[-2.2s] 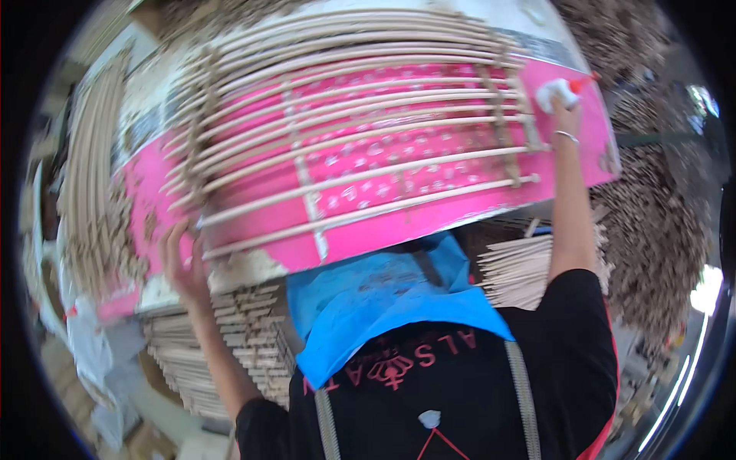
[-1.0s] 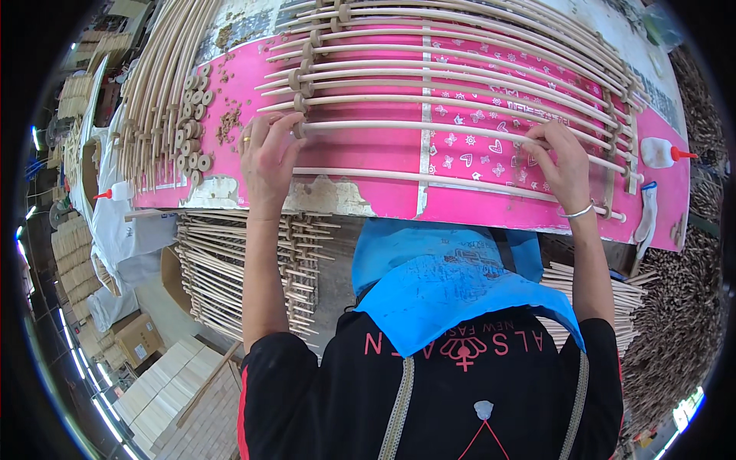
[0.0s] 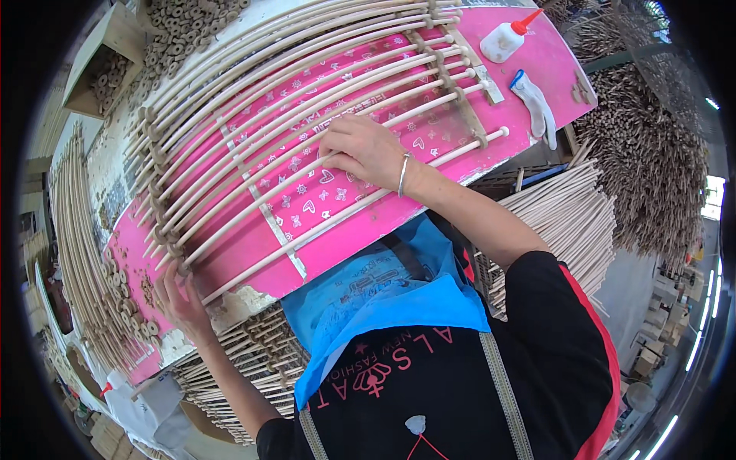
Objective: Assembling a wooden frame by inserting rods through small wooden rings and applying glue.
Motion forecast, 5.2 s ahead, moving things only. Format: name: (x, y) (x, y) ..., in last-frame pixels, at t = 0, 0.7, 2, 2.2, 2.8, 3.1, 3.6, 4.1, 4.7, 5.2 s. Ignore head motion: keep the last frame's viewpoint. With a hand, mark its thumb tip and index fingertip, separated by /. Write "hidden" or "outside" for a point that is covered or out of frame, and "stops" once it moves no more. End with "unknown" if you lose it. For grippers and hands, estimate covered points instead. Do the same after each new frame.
wooden rod with ball tip: (333, 220) (333, 220) (287, 229) (285, 226) (287, 225) (292, 221) (297, 218) (307, 207) (301, 202) (316, 193)
small wooden ring: hidden hidden (171, 315) (174, 314) (177, 310) (185, 301) (191, 296) (201, 287) (198, 278) (195, 283)
left hand: (189, 273)/(174, 260) (200, 269)/(182, 253) (164, 322)/(163, 307) (166, 323)/(169, 307) (169, 320)/(172, 302) (178, 308)/(183, 292) (184, 303)/(189, 287) (192, 306)/(184, 303) (205, 284)/(189, 271) (200, 286)/(187, 275)
right hand: (327, 161)/(330, 152) (342, 156)/(336, 139) (353, 196)/(348, 188) (353, 192)/(349, 184) (353, 193)/(350, 186) (348, 193)/(344, 185) (345, 195)/(349, 186) (348, 186)/(353, 179) (344, 186)/(348, 175) (326, 195)/(332, 183)

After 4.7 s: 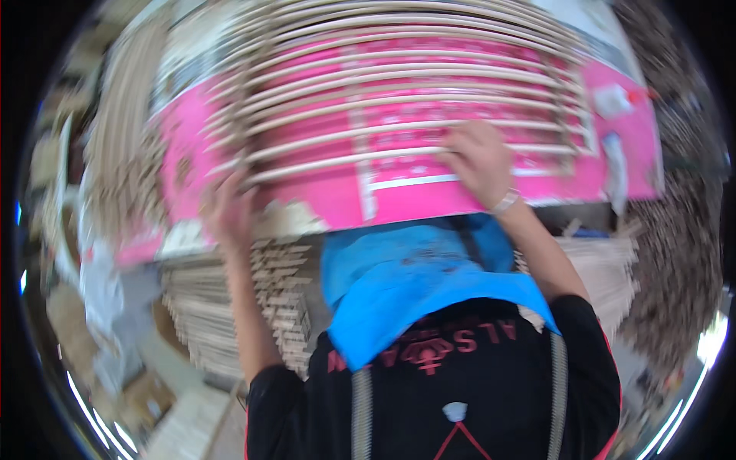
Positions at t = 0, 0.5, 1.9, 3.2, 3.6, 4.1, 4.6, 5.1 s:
wooden rod with ball tip: (389, 153) (409, 151) (385, 150) (366, 157) stops
left hand: (250, 191)/(240, 170) (244, 190)/(236, 173) (262, 193)/(244, 170) (386, 213)/(379, 173) (272, 140)/(262, 100) (196, 74)/(187, 62) (215, 27)/(201, 12) outside
right hand: (440, 156)/(448, 148) (420, 156)/(430, 148) (469, 157)/(472, 139) (419, 208)/(419, 203) (446, 174)/(444, 164) outside outside outside

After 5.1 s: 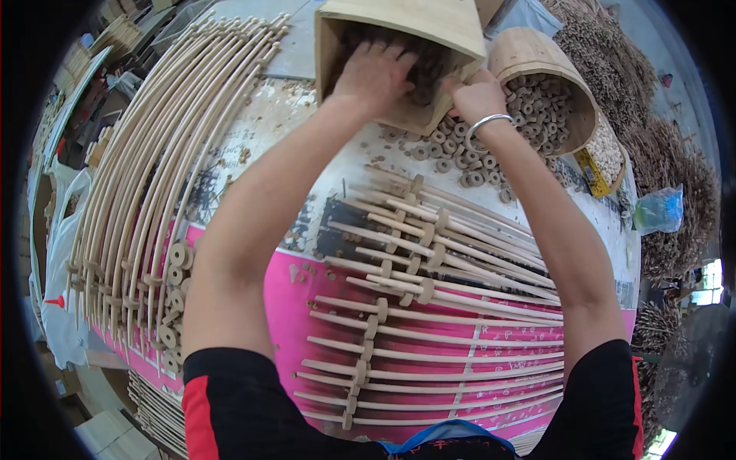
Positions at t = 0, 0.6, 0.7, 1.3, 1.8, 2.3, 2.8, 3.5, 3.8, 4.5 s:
square wooden box: (399, 58) (395, 56) (391, 54) (399, 58) (392, 41) (390, 44) (397, 42) stops
handful of wooden rings: hidden hidden hidden hidden (385, 142) (389, 143) (376, 142) (378, 148) (359, 146) (335, 133)
left hand: (410, 87)/(407, 57) (418, 59)/(405, 32) (410, 70)/(404, 46) (449, 44)/(438, 28) (398, 99)/(404, 82) (416, 89)/(415, 59) (376, 128)/(376, 114) (409, 112)/(412, 98) (356, 135)/(363, 100) (315, 169)/(317, 99)
right hand: (445, 80)/(453, 76) (435, 82)/(451, 77) (434, 81)/(450, 75) (436, 80)/(452, 75) (429, 79)/(446, 70) (431, 81)/(446, 71) (436, 69)/(451, 65) (441, 64)/(454, 57) (431, 109)/(444, 97) (361, 163)/(351, 94)

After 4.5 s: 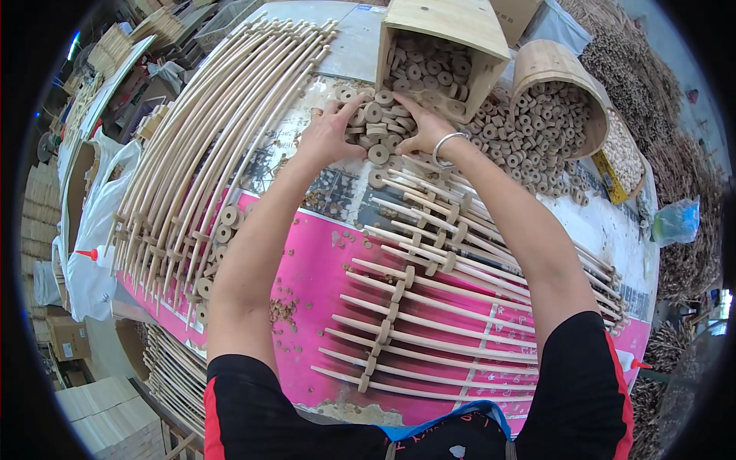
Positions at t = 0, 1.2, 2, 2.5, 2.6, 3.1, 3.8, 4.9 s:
handful of wooden rings: (377, 127) (264, 254) (245, 283) (248, 268) stops
left hand: (358, 156)/(363, 95) (265, 280)/(236, 232) (262, 312)/(232, 289) (340, 364)/(346, 353) (400, 378)/(409, 369) (530, 295)/(534, 288) (557, 284)/(568, 257) (545, 235)/(555, 224)
right hand: (399, 154)/(392, 94) (279, 290)/(257, 220) (340, 321)/(318, 271) (566, 386)/(550, 392) (556, 404)/(541, 406) (569, 411)/(570, 403) (582, 409)/(583, 402) (581, 409)/(581, 402)

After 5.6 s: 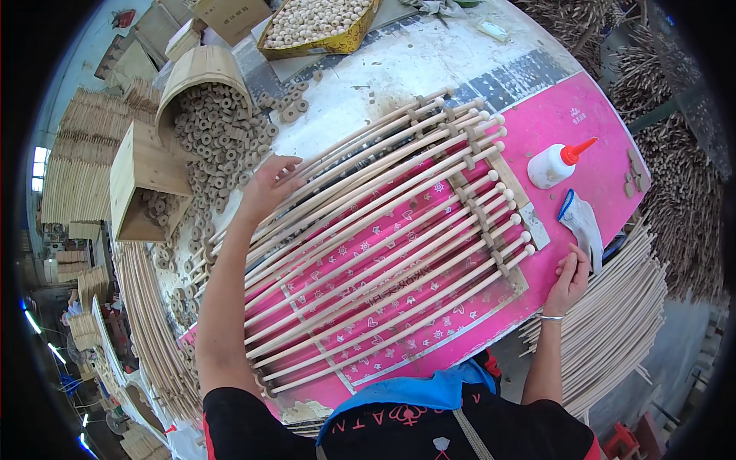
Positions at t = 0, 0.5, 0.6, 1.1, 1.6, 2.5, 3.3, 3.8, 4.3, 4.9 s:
bundle of wooden rods with rings: (301, 172) (296, 170) (297, 167) (303, 163) (314, 160) (238, 147) outside (310, 449) (319, 440) hidden
left hand: (298, 180)/(297, 165) (294, 185)/(294, 172) (294, 182)/(297, 169) (303, 176)/(308, 157) (310, 172)/(315, 154) (246, 165)/(250, 126) outside (305, 444)/(302, 446) (311, 436)/(310, 443) (251, 294)/(238, 273)

